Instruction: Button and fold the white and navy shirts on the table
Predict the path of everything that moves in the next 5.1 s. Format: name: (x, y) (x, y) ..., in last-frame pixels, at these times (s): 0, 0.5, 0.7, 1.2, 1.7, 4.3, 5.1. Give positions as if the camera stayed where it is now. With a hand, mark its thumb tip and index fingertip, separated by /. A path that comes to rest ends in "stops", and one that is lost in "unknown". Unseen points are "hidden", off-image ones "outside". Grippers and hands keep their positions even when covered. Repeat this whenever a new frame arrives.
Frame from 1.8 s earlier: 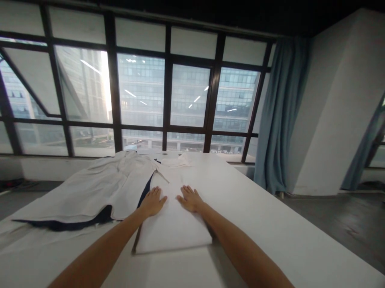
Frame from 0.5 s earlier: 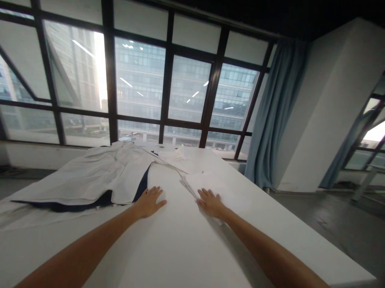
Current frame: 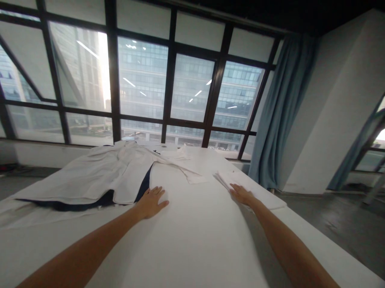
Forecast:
white long-sleeved button-up shirt: (101, 174) (101, 174) (101, 174) (98, 172) (100, 173) (175, 219) (171, 221)
left hand: (168, 201)/(165, 191) (168, 201)/(166, 191) (155, 186)/(152, 183) (136, 177)/(134, 179) (144, 186)/(135, 190) (155, 182)/(153, 176) (161, 182)/(160, 180)
right hand: (232, 190)/(231, 185) (237, 186)/(236, 183) (225, 185)/(225, 183) (193, 179)/(197, 178) (214, 169)/(210, 172) (189, 177)/(190, 173) (180, 180)/(182, 179)

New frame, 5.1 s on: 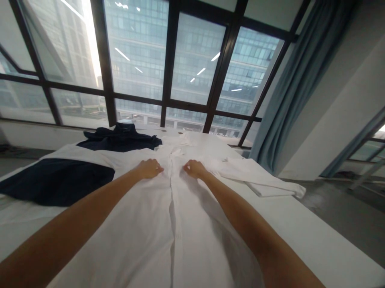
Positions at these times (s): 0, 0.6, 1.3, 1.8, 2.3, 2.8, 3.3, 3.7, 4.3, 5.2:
white long-sleeved button-up shirt: (173, 212) (177, 212) (174, 200) (173, 200) (174, 200) (174, 204) stops
left hand: (162, 170)/(161, 167) (172, 170)/(172, 169) unknown
right hand: (182, 168)/(185, 167) (175, 171)/(178, 171) (177, 171)/(177, 168) (177, 170)/(177, 168) (176, 161)/(175, 165) (176, 163)/(175, 167) stops

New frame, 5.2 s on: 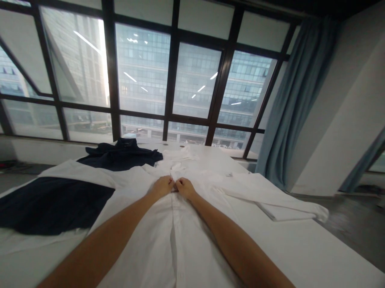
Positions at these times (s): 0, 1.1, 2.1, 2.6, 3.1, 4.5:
white long-sleeved button-up shirt: (174, 230) (174, 214) (174, 223) stops
left hand: (172, 181)/(172, 184) (161, 165)/(165, 163) (168, 166)/(164, 168) (165, 170)/(164, 170) (168, 169)/(167, 170) (164, 171)/(165, 166)
right hand: (177, 182)/(175, 186) (180, 167)/(177, 167) (190, 171)/(191, 168) (189, 168)/(188, 171) (186, 167)/(194, 174) (188, 165)/(187, 165)

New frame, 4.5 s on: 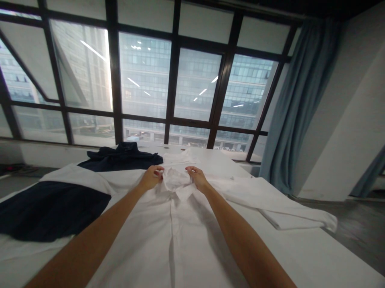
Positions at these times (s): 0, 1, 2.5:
left hand: (163, 176)/(164, 170) (171, 174)/(170, 173) (177, 188)/(179, 188)
right hand: (186, 169)/(186, 170) (192, 174)/(194, 178) (192, 176)/(185, 174)

